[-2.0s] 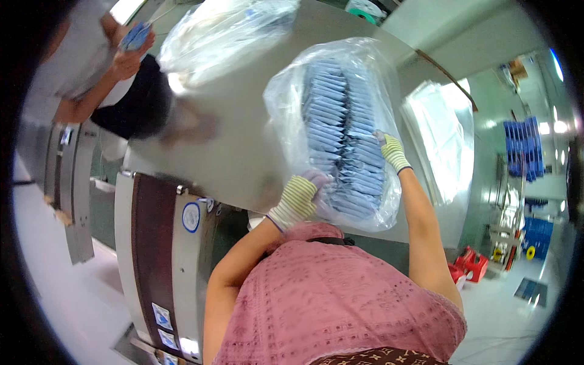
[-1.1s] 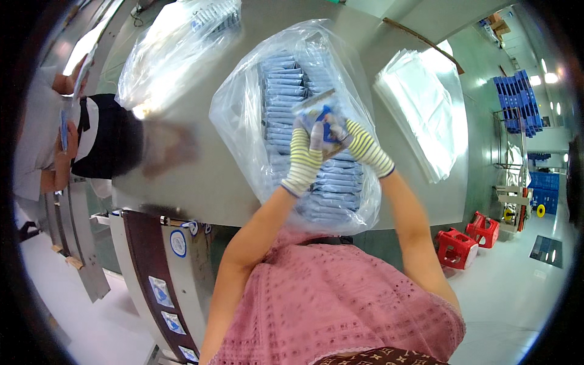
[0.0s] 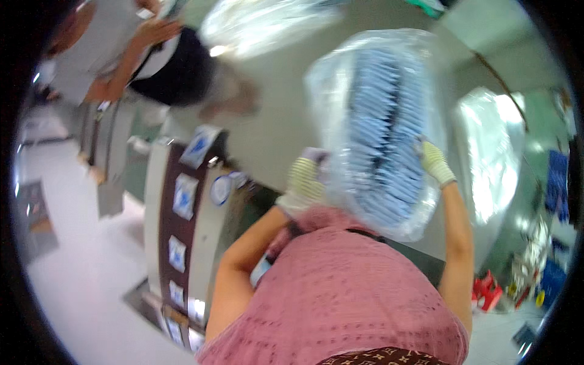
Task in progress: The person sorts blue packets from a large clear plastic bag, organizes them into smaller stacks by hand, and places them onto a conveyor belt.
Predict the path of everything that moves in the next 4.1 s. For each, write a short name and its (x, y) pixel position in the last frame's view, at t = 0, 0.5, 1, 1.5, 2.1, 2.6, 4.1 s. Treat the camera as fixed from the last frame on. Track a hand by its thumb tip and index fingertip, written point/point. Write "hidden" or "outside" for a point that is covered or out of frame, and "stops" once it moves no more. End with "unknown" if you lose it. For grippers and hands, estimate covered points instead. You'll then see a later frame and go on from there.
large clear bag of blue packets: (379, 132) (389, 131) (394, 129) (391, 126) (381, 126) (380, 144) (379, 146)
left hand: (323, 161)/(323, 155) (261, 177)/(260, 170) (206, 197)/(205, 194) (234, 197)/(230, 190) (347, 190)/(371, 177) (319, 221)/(324, 214) (323, 222)/(329, 212)
right hand: (412, 151)/(415, 138) (415, 139)/(423, 130) (419, 137)/(425, 131) (416, 137)/(423, 132) (407, 140)/(418, 134) (402, 144)/(415, 135) (402, 146)/(415, 136)

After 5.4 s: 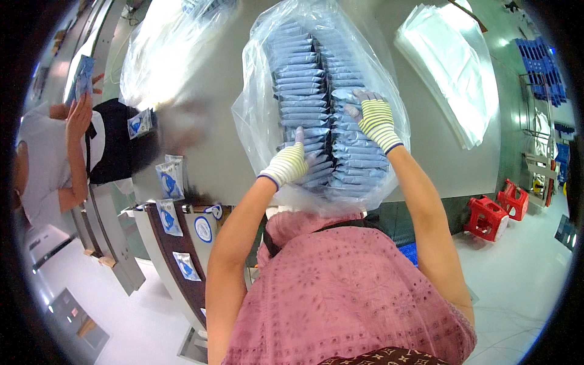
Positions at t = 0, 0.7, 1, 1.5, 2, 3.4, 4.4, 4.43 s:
large clear bag of blue packets: (319, 108) (320, 99) (323, 100) (319, 100) (328, 97) (322, 97) stops
stack of blue packets: hidden hidden hidden hidden (172, 198) (219, 168) (202, 214) (200, 215)
blue and white packet: hidden hidden hidden hidden hidden (194, 187) (234, 178) (236, 177)
left hand: (311, 156)/(297, 130) (308, 101)/(306, 92) (294, 66)/(294, 53) (321, 102)/(326, 80) (166, 194)/(157, 187) (246, 182)/(235, 158) (209, 219)/(206, 206) (205, 221)/(204, 211)
right hand: (348, 108)/(358, 91) (346, 113)/(357, 95) (349, 114)/(360, 95) (360, 111)/(363, 94) (368, 99)/(370, 86) (226, 190)/(232, 135) (236, 180)/(243, 159) (241, 182)/(245, 160)

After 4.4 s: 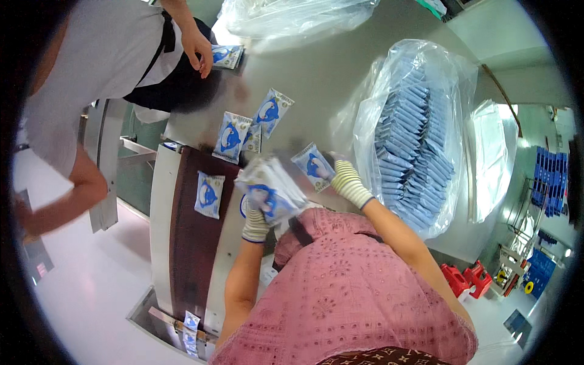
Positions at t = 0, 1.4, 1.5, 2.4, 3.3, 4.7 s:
stack of blue packets: (271, 190) (444, 144) (441, 138) hidden hidden hidden
stack of blue packets: hidden hidden hidden hidden (233, 140) (288, 131)
left hand: (278, 198)/(276, 187) (442, 157)/(446, 135) (445, 147)/(447, 130) (444, 148)/(446, 134) (243, 210)/(239, 202) (295, 145)/(284, 123)
right hand: (317, 174)/(325, 154) (459, 141)/(447, 136) (454, 139)/(446, 138) (464, 120)/(467, 111) (443, 122)/(445, 118) (444, 125)/(447, 125)

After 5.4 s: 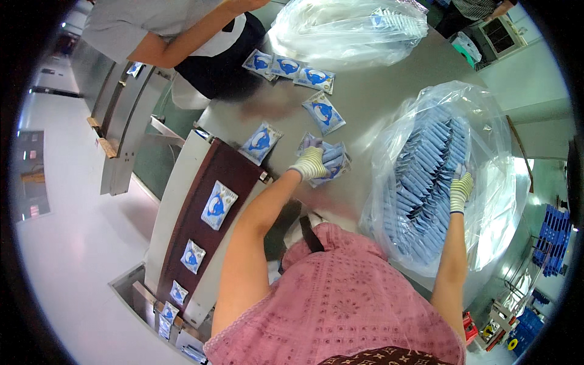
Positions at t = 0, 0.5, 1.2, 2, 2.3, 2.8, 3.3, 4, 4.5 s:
stack of blue packets: (326, 160) (280, 140) (378, 164) (421, 211) (455, 200) (474, 137) (467, 157) hidden hidden
left hand: (328, 173)/(322, 149) (288, 148)/(270, 133) (367, 178)/(363, 144) (394, 227)/(409, 211) (434, 227)/(438, 200) (463, 162)/(466, 149) (461, 146)/(459, 146) (359, 186)/(366, 171) (307, 195)/(309, 186)
right hand: (458, 168)/(465, 164) (321, 161)/(329, 144) (373, 180)/(383, 163) (398, 230)/(417, 190) (429, 210)/(437, 187) (467, 176)/(460, 179) (472, 158)/(474, 156) (461, 142)/(466, 134) (318, 162)/(318, 154)

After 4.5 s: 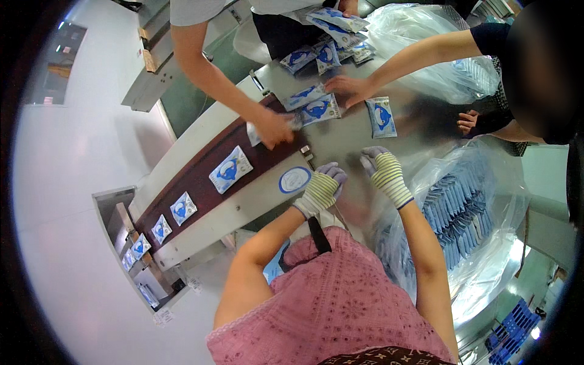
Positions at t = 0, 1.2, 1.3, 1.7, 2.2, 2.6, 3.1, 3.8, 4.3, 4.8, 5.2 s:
blue and white packet: hidden hidden hidden (124, 268) (124, 268) (124, 268) (163, 225) (111, 235) (131, 218) (110, 215) (187, 185)
left hand: (338, 184)/(344, 177) (332, 197)/(336, 188) (331, 199)/(333, 190) (322, 199)/(320, 197) (216, 207)/(215, 203) (239, 210)/(239, 206) (194, 210)/(185, 202) (263, 186)/(260, 180) (257, 181)/(262, 176) (265, 174)/(273, 168) (280, 179)/(294, 176)
right hand: (364, 159)/(366, 151) (352, 153)/(352, 148) (349, 152)/(349, 147) (343, 156)/(342, 152) (334, 164)/(333, 159) (331, 164)/(330, 159) (339, 170)/(339, 167) (255, 195)/(264, 178) (253, 179)/(252, 175) (285, 166)/(280, 170) (288, 174)/(288, 176)

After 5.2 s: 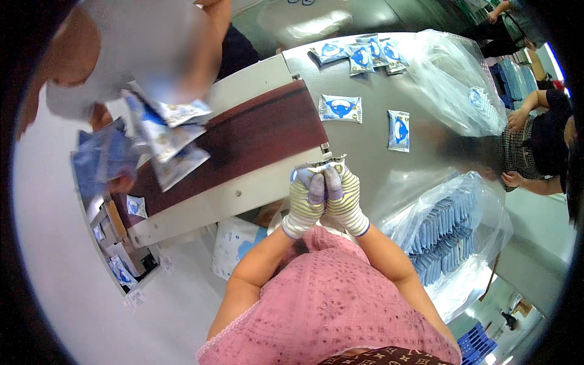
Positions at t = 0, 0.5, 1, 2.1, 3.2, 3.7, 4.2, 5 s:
blue and white packet: (319, 173) (374, 157) (450, 168) (442, 166) (485, 308) outside (310, 364) hidden
blue and white packet: (136, 206) (136, 206) (136, 206) (393, 149) (488, 310) outside outside (508, 287)
left hand: (325, 175)/(331, 173) (337, 181)/(340, 170) (342, 159)/(343, 153) (327, 184)/(331, 160) (412, 268)/(422, 260) (418, 279)/(411, 276) (400, 302)/(401, 298) (415, 227)/(409, 216)
right hand: (328, 170)/(320, 171) (341, 177)/(337, 173) (398, 187)/(394, 182) (374, 201)/(371, 181) (435, 275)/(431, 258) (405, 289)/(408, 285) (292, 362)/(287, 356) (424, 234)/(421, 223)

